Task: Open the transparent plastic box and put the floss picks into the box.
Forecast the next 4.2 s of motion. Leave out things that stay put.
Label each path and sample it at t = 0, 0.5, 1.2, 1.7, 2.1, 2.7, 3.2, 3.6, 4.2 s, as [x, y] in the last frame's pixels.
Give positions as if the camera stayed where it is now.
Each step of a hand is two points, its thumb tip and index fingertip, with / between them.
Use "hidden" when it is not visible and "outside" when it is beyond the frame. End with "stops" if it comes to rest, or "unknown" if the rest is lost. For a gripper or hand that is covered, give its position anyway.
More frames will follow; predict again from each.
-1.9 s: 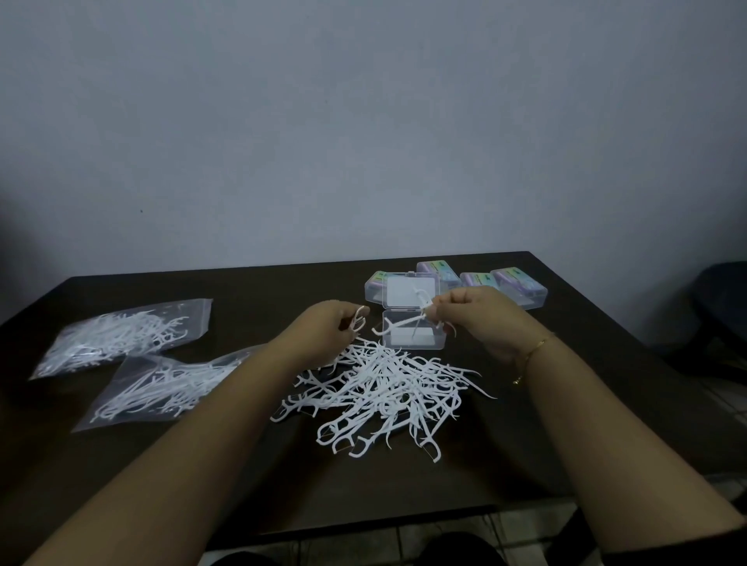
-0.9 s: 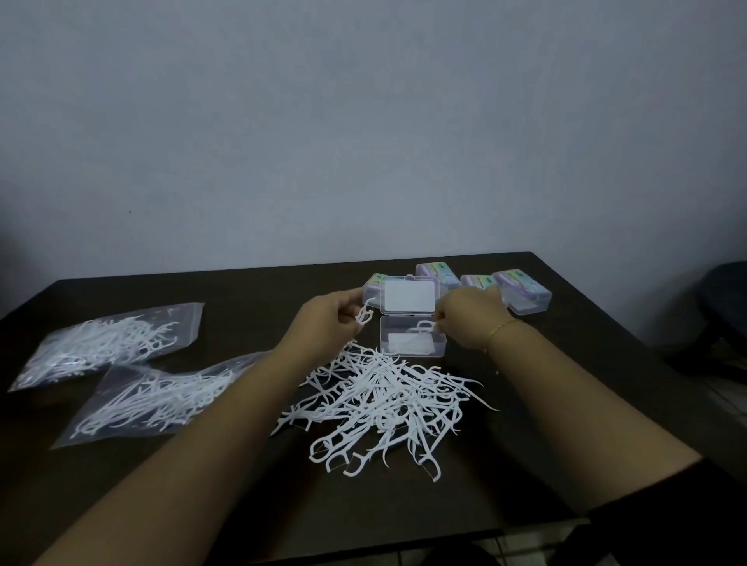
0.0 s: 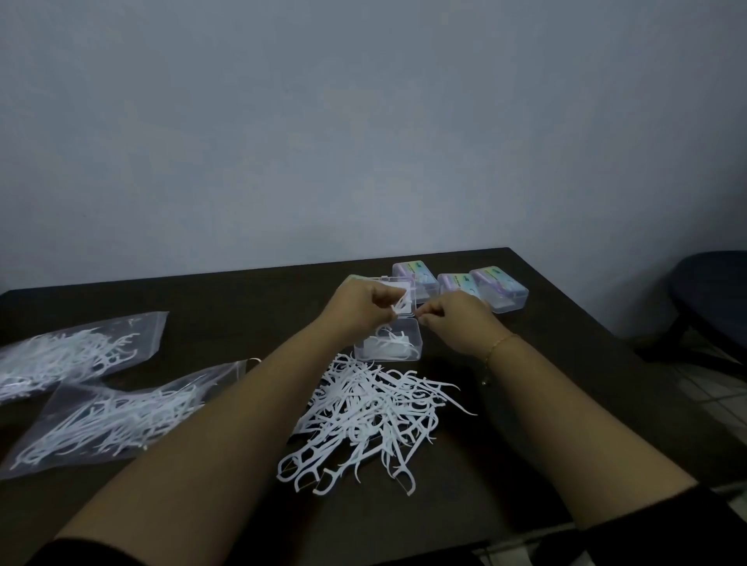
small bunch of white floss picks: [402, 303] [392, 341] hidden hidden hidden hidden hidden hidden hidden
small bunch of white floss picks: hidden hidden hidden [314, 391] [316, 383] [317, 363] [331, 338] [335, 333] [346, 324]
small bunch of white floss picks: hidden hidden hidden [385, 389] [395, 379] [409, 349] [400, 330] [387, 335] [383, 339]
left hand: [392, 314]/[402, 292] [383, 315]/[397, 306] [329, 430]/[328, 372] [311, 400]/[308, 391] [321, 393]/[310, 383] [322, 373]/[312, 371] [329, 343]/[323, 346] [339, 342]/[331, 342] [354, 333]/[339, 336]
right hand: [420, 310]/[410, 313] [421, 316]/[412, 321] [363, 408]/[392, 387] [379, 385]/[391, 381] [389, 379]/[400, 373] [408, 341]/[410, 341] [407, 325]/[419, 307] [395, 331]/[406, 324] [387, 319]/[387, 329]

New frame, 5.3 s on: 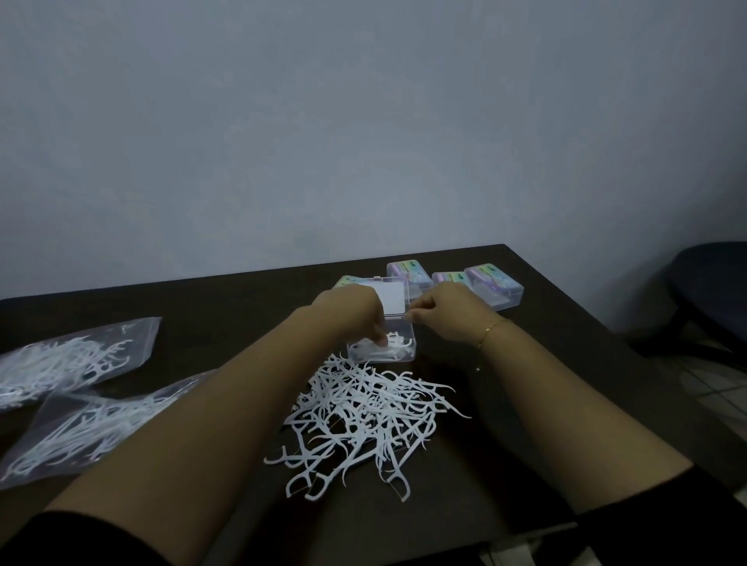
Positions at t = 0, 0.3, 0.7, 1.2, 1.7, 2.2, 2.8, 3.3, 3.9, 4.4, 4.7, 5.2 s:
small bunch of white floss picks: hidden hidden hidden hidden hidden [333, 378] [356, 337] [373, 334] [364, 347] [360, 343] [353, 336] [336, 338]
small bunch of white floss picks: hidden hidden hidden [393, 389] [403, 373] [420, 365] [409, 343] [395, 347] [410, 355] [412, 356] [387, 346] [397, 337]
left hand: [388, 339]/[380, 327] [356, 350]/[360, 344] [306, 373]/[350, 357] [323, 374]/[331, 367] [346, 411]/[314, 391] [327, 381]/[325, 379] [356, 339]/[355, 345] [391, 341]/[381, 349] [360, 346]/[361, 336] [355, 334]/[362, 334] [359, 340]/[360, 343] [327, 331]/[333, 339]
right hand: [405, 308]/[410, 317] [403, 358]/[403, 360] [363, 406]/[399, 390] [389, 388]/[403, 384] [392, 366]/[404, 376] [403, 348]/[418, 364] [395, 327]/[399, 339] [386, 334]/[388, 345] [393, 340]/[398, 352] [399, 343]/[404, 350] [386, 338]/[397, 348] [388, 327]/[392, 333]

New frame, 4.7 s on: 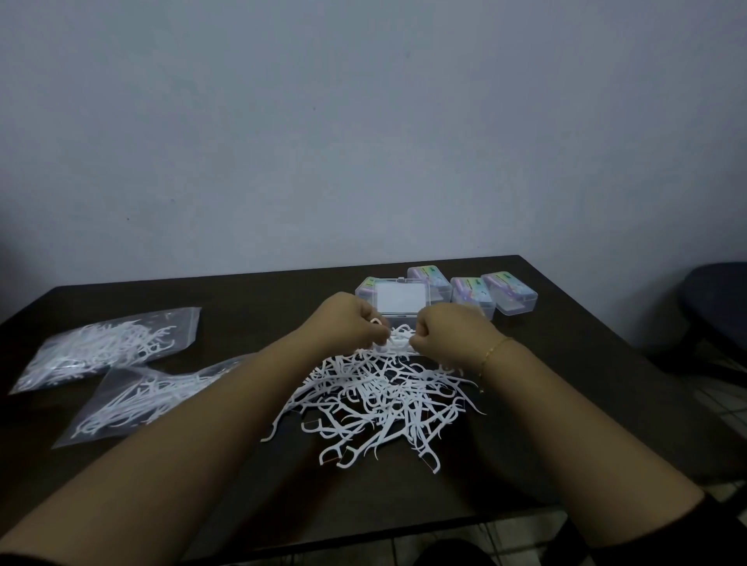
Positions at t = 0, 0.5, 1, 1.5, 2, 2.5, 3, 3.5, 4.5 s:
small bunch of white floss picks: [381, 328] [364, 330] [364, 313] [389, 297] [408, 329] [400, 335] hidden hidden hidden
small bunch of white floss picks: [411, 338] [420, 331] [432, 299] [444, 289] [460, 281] [438, 279] [427, 284] [448, 283] [412, 322]
left hand: [386, 331]/[386, 335] [356, 322]/[362, 331] [359, 328]/[361, 321] [382, 301]/[386, 301] [398, 323]/[408, 318] [409, 316]/[405, 312] [393, 306]/[390, 314] [386, 309]/[384, 318] [389, 324]/[383, 333]
right hand: [410, 331]/[420, 341] [413, 321]/[415, 328] [429, 279]/[432, 293] [447, 275]/[444, 292] [467, 267]/[461, 281] [448, 270]/[439, 282] [436, 282]/[433, 290] [459, 282]/[454, 288] [422, 315]/[425, 317]

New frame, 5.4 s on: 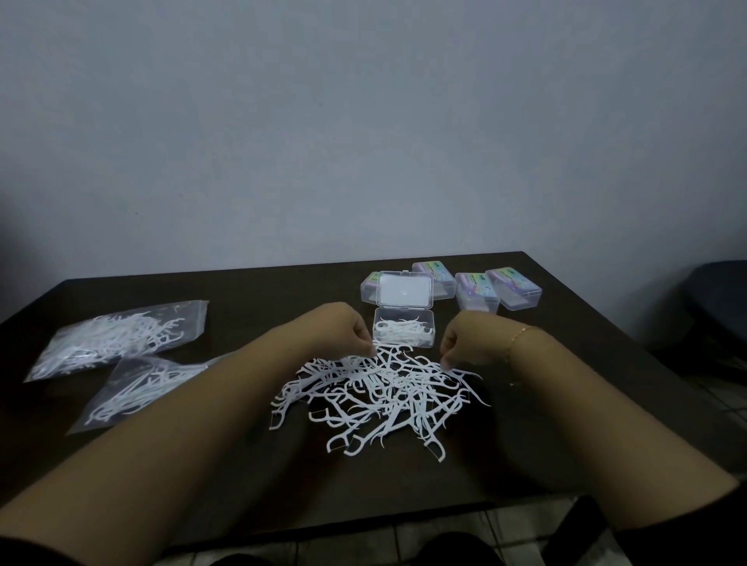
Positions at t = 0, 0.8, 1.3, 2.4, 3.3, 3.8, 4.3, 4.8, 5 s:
small bunch of white floss picks: hidden [365, 410] [371, 404] [379, 321] [402, 324] [404, 329] hidden hidden hidden
small bunch of white floss picks: hidden [411, 427] [391, 420] [420, 303] [447, 299] [449, 296] [427, 283] [399, 316] [402, 328]
left hand: [378, 350]/[372, 351] [379, 413]/[367, 398] [370, 391]/[364, 394] [371, 329]/[366, 336] [388, 310]/[382, 314] [429, 310]/[421, 310] [401, 315]/[398, 314] [383, 334]/[371, 332] [386, 335]/[376, 331]
right hand: [437, 362]/[440, 355] [411, 417]/[393, 397] [414, 433]/[410, 422] [417, 309]/[411, 319] [446, 291]/[441, 305] [448, 289]/[445, 301] [420, 271]/[420, 283] [400, 299]/[400, 301] [411, 315]/[412, 316]

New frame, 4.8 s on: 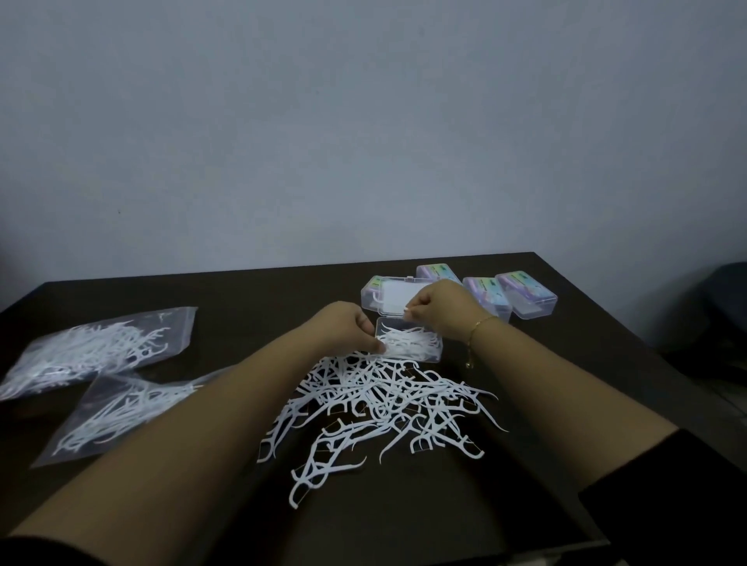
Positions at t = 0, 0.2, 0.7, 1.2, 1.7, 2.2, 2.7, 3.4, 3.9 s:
small bunch of white floss picks: [321, 467] [321, 467] [321, 467] [315, 468] [330, 439] [342, 416] [355, 347] [367, 318] [368, 315]
small bunch of white floss picks: hidden hidden hidden [356, 428] [353, 430] [372, 418] [401, 350] [429, 273] [407, 329]
left hand: [386, 348]/[372, 345] [389, 349]/[378, 344] [377, 381]/[358, 375] [344, 468]/[301, 445] [327, 445]/[324, 445] [337, 426]/[326, 418] [345, 358]/[348, 351] [367, 317]/[366, 323] [369, 309]/[370, 312]
right hand: [404, 309]/[404, 310] [416, 326]/[416, 326] [416, 382]/[407, 373] [359, 423]/[358, 407] [359, 422]/[359, 418] [377, 413]/[381, 403] [413, 367]/[417, 378] [432, 286]/[432, 301] [412, 322]/[427, 332]

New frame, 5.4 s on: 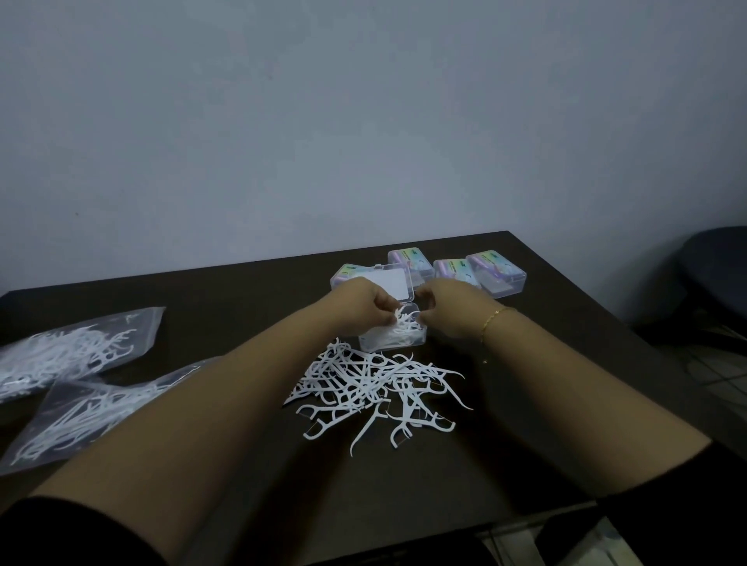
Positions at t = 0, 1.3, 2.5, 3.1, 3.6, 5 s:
small bunch of white floss picks: [403, 317] [399, 334] hidden hidden hidden hidden
small bunch of white floss picks: hidden hidden [356, 387] [343, 350] [332, 317] [343, 320]
small bunch of white floss picks: hidden hidden [390, 382] [391, 359] [395, 330] [356, 339]
left hand: [395, 317]/[398, 307] [388, 327]/[397, 318] [353, 391]/[339, 391] [342, 331]/[346, 326] [329, 309]/[335, 307] [345, 325]/[350, 323]
right hand: [416, 312]/[414, 298] [421, 315]/[421, 311] [382, 386]/[405, 377] [393, 361]/[404, 366] [391, 322]/[390, 327] [349, 338]/[358, 343]

